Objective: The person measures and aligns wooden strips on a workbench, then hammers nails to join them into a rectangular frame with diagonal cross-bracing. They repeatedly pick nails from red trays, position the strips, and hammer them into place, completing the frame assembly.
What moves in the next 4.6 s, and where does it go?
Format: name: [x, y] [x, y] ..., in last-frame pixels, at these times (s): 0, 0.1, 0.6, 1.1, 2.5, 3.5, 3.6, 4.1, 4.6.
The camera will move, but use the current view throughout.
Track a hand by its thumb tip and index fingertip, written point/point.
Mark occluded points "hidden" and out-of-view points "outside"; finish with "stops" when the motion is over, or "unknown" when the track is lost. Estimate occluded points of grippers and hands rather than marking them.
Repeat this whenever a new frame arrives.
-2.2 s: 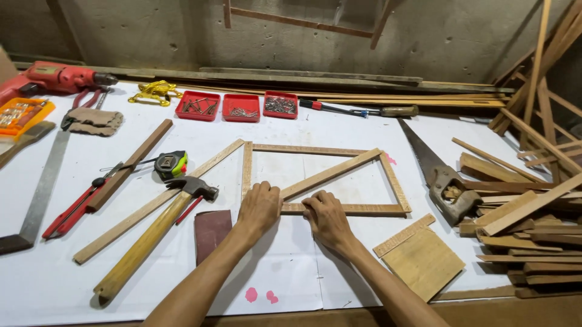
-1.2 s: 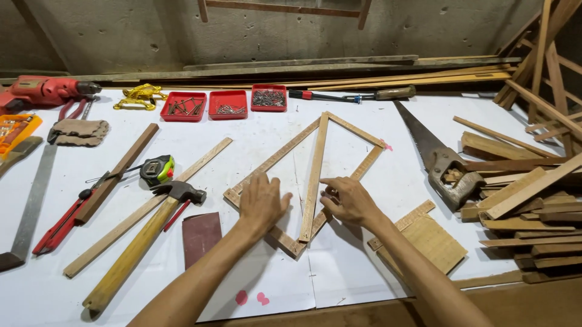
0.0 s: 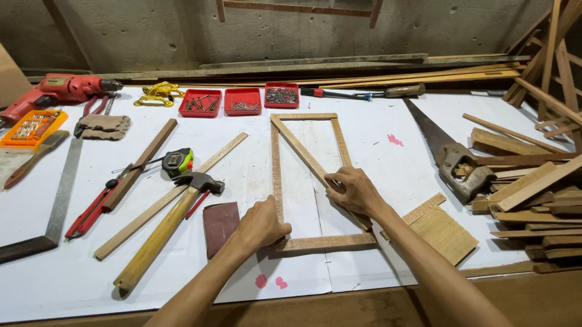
rectangular wooden frame with diagonal brace: [315, 167] [314, 166] [315, 169] [317, 170] [305, 160] [319, 171] stops
long pale wooden strip: [174, 193] [174, 193] [174, 193] [174, 193] [176, 187] [248, 191] [253, 197] [267, 200] [294, 180]
left hand: [284, 229]/[271, 212] [284, 228]/[269, 206] [281, 224]/[270, 209] [282, 239]/[271, 208] [160, 197]/[157, 194] [249, 198]/[244, 185] [255, 206]/[246, 193] [271, 205]/[262, 206] [292, 190]/[285, 190]
right hand: [329, 192]/[329, 179] [327, 192]/[328, 181] [326, 190]/[322, 181] [326, 191]/[324, 182] [207, 165]/[208, 159] [302, 169]/[303, 148] [314, 177]/[323, 155] [320, 183]/[326, 170] [321, 181]/[326, 170]

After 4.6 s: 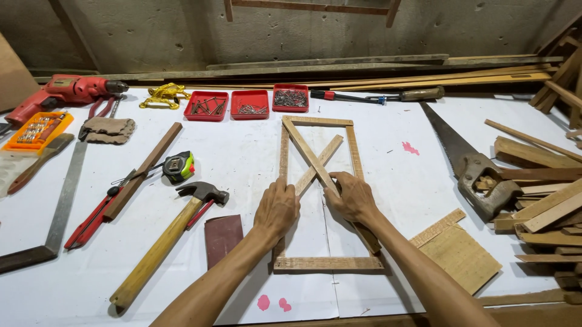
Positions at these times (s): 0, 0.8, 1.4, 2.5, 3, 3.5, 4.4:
long pale wooden strip: [298, 189] [315, 185] stops
left hand: [296, 199]/[289, 199] [301, 219]/[291, 212] [306, 218]/[295, 217] [289, 235]/[284, 226] [293, 234]/[289, 222] [293, 235]/[289, 222] [313, 199]/[307, 183]
right hand: [326, 190]/[332, 179] [327, 193]/[328, 169] [329, 192]/[330, 169] [340, 179]/[327, 161] [333, 175]/[328, 165] [334, 177]/[332, 158] [327, 179]/[334, 159]

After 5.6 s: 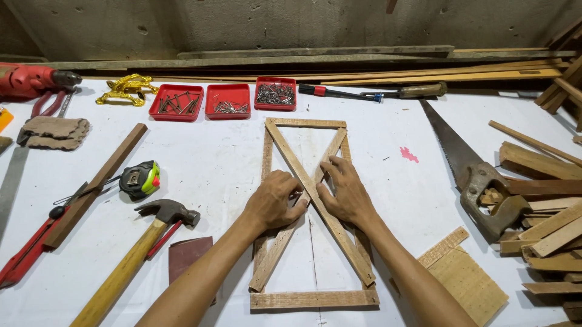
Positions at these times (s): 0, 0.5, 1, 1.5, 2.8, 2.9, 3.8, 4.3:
long pale wooden strip: [303, 202] [302, 202] [306, 198] [301, 199] [300, 190] stops
left hand: [305, 204]/[294, 198] [303, 209]/[298, 198] [299, 211]/[299, 196] [302, 224]/[293, 209] [355, 257]/[331, 229] [358, 258]/[330, 233] [359, 272]/[337, 241] [340, 255]/[328, 232]
right hand: [320, 186]/[324, 164] [319, 189]/[323, 168] [319, 189]/[322, 187] [312, 189]/[320, 196] [366, 263]/[359, 223] [366, 264]/[357, 227] [371, 276]/[357, 219] [364, 275]/[351, 229]

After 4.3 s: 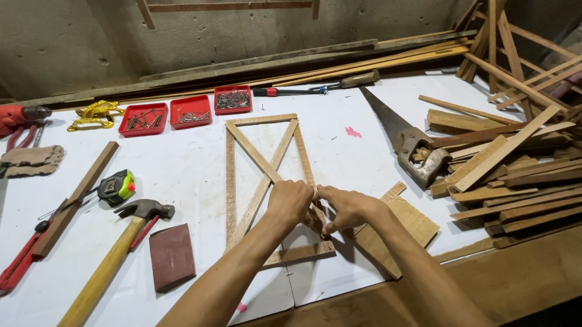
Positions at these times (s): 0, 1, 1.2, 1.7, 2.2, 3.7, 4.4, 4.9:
small metal nail: [334, 137] [334, 137] [334, 135] hidden hidden [229, 248] [234, 250] hidden
left hand: [307, 226]/[294, 208] [316, 165]/[310, 159] [323, 147]/[319, 145] [317, 143]/[314, 147] [269, 178]/[265, 167] [222, 248]/[225, 243] [239, 255]/[228, 248] [184, 238]/[178, 231]
right hand: [326, 236]/[313, 202] [344, 153]/[343, 145] [337, 140]/[336, 137] [330, 141]/[330, 141] [302, 157]/[295, 159] [240, 245]/[237, 243] [233, 251]/[236, 251] [226, 230]/[211, 221]

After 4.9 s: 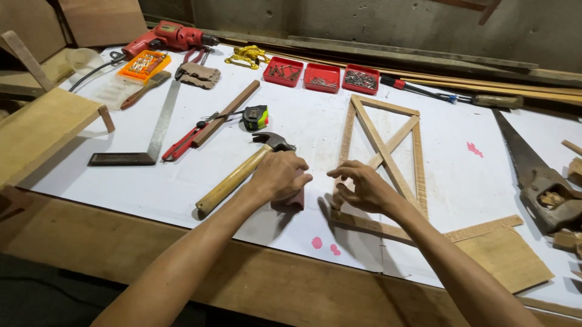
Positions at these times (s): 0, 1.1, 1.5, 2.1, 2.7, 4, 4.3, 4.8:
claw hammer with wooden handle: [240, 174] [243, 156] [264, 142] [300, 156] [296, 172] [280, 176] [231, 181] [211, 184]
left hand: [311, 178]/[305, 173] [260, 154]/[259, 147] [289, 153]/[283, 143] [327, 166]/[312, 162] [325, 176]/[309, 176] [308, 181]/[296, 176] [260, 169]/[255, 162] [230, 169]/[223, 164]
right hand: [339, 188]/[328, 177] [283, 139]/[276, 116] [332, 155]/[334, 129] [344, 201]/[357, 188] [350, 199]/[353, 185] [345, 197]/[357, 186] [292, 171]/[294, 153] [249, 191]/[248, 153]

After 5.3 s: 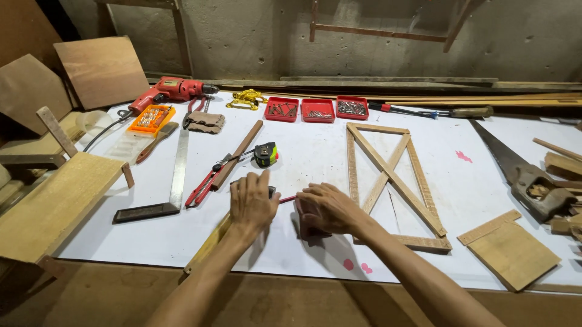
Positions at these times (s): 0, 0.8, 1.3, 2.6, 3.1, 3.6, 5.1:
long pale wooden strip: [382, 182] [382, 182] [382, 182] [382, 182] [382, 182] [366, 186] [371, 188]
small metal nail: hidden hidden hidden [334, 95] [378, 131] [385, 172] [399, 170]
left hand: [277, 196]/[264, 172] [313, 148]/[307, 149] [303, 101]/[300, 100] [334, 97]/[332, 99] [377, 136]/[375, 132] [377, 185]/[380, 170] [384, 196]/[375, 176]
right hand: [304, 219]/[298, 193] [339, 148]/[338, 138] [317, 108]/[317, 105] [336, 97]/[336, 96] [382, 130]/[380, 131] [390, 172]/[387, 172] [401, 171]/[397, 171]

